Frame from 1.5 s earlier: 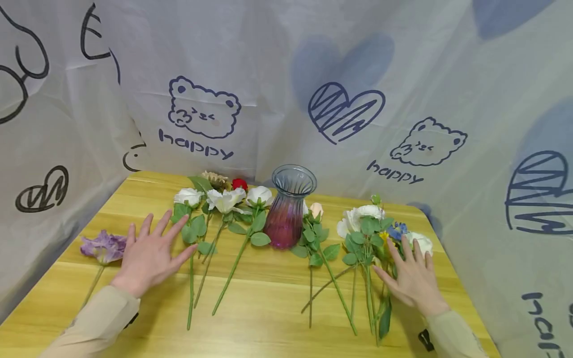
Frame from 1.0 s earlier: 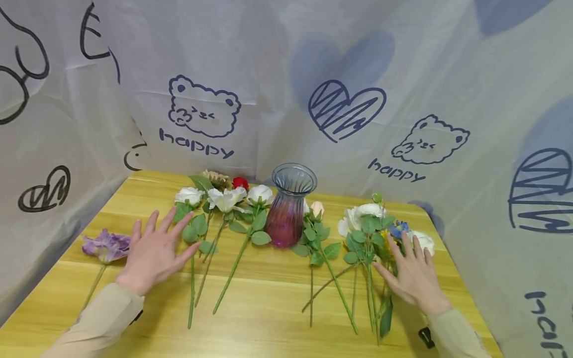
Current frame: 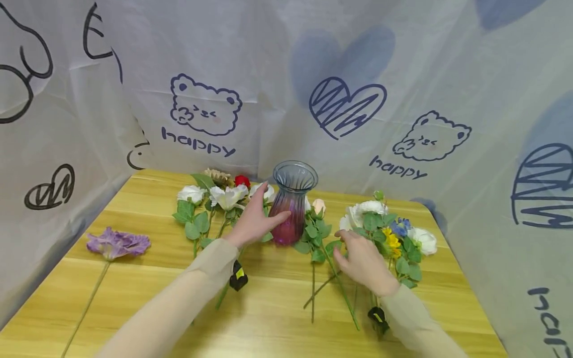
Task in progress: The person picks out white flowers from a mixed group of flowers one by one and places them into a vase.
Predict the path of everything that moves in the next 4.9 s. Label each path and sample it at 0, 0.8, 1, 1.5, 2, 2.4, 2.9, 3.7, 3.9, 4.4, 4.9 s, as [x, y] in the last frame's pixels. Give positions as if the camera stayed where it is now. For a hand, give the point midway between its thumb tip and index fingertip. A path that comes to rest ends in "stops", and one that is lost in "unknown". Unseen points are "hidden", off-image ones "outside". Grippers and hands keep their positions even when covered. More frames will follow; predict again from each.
single white rose: [325, 252] [324, 251] [322, 251] [318, 254] [324, 249] [330, 209] [350, 140] [336, 125] [323, 138] [318, 174] [315, 179]
left hand: [276, 195] [298, 191] [297, 196] stops
right hand: [330, 238] [323, 256] [322, 256] [315, 252] [320, 241] [327, 215] [339, 162] [323, 146] [313, 159] [302, 179] [314, 193]

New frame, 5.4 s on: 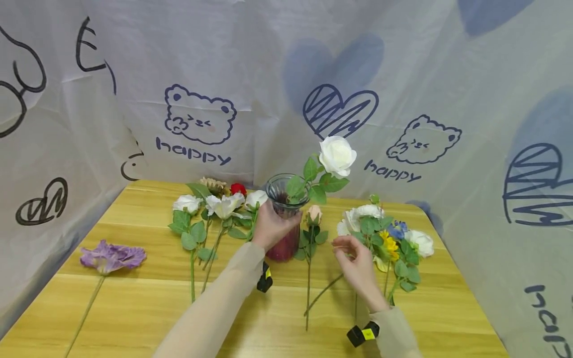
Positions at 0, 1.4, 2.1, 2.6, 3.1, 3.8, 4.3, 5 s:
white flower spray with bud: [368, 239] [366, 248] [362, 244] [361, 236] [365, 224] [379, 187] [389, 157] [399, 133]
right hand: [331, 242] [362, 261] [351, 259] [352, 254] [356, 247] [363, 210] [360, 185] [353, 163]

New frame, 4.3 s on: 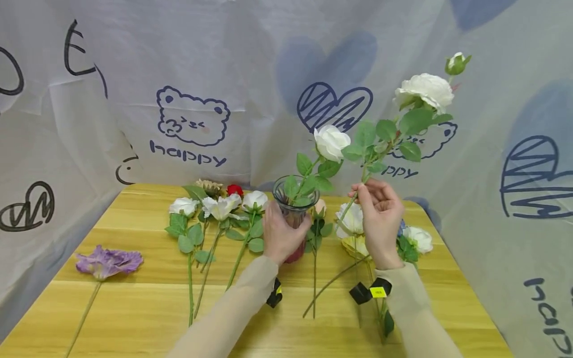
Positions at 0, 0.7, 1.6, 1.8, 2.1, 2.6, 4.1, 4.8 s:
white flower spray with bud: [383, 154] [393, 130] [361, 150] [358, 154] [355, 159] [338, 167] [326, 179] [320, 182]
right hand: [355, 184] [347, 161] [316, 180] [313, 183] [314, 187] [309, 190] [317, 190] [317, 211]

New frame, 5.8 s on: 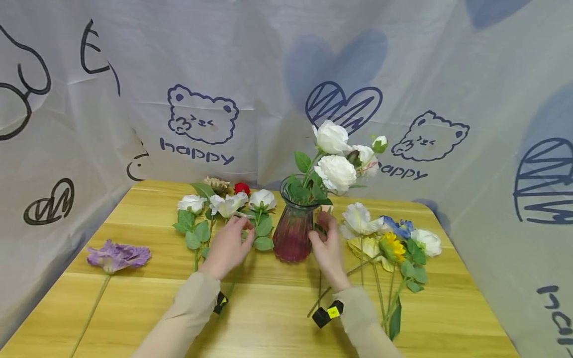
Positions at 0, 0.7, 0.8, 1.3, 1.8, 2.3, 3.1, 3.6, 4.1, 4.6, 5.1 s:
single white rose: [255, 233] [251, 244] [251, 244] [253, 245] [256, 246] [258, 247] [258, 235] [254, 203] [255, 160] [251, 103] [267, 97]
left hand: [255, 227] [254, 253] [255, 252] [253, 252] [255, 247] [259, 248] [258, 234] [254, 212] [255, 180] [259, 129] [276, 119]
right hand: [312, 219] [292, 213] [292, 212] [295, 213] stops

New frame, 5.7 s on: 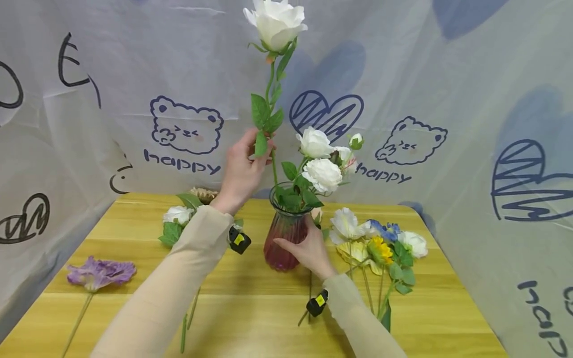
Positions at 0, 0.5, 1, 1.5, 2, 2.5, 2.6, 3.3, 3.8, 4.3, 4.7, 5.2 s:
single white rose: [269, 119] [273, 131] [278, 146] [292, 164] [286, 175] stops
left hand: [274, 142] [277, 150] [278, 162] [280, 179] [277, 182] [270, 178] [267, 180] [233, 198] [211, 217] [213, 236] [217, 244] [218, 250]

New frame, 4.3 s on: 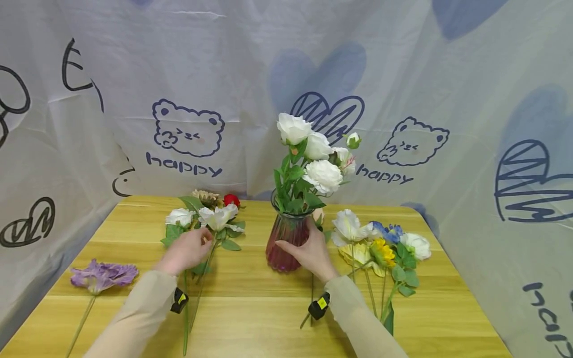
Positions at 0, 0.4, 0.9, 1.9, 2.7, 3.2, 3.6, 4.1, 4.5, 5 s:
white iris: [211, 251] [211, 251] [213, 250] [218, 252] [222, 246] [225, 234] [228, 216] [235, 193] [236, 166] [233, 131]
left hand: [215, 238] [219, 246] [219, 252] [219, 244] [225, 238] [227, 224] [231, 205] [237, 184] [239, 164] [236, 130]

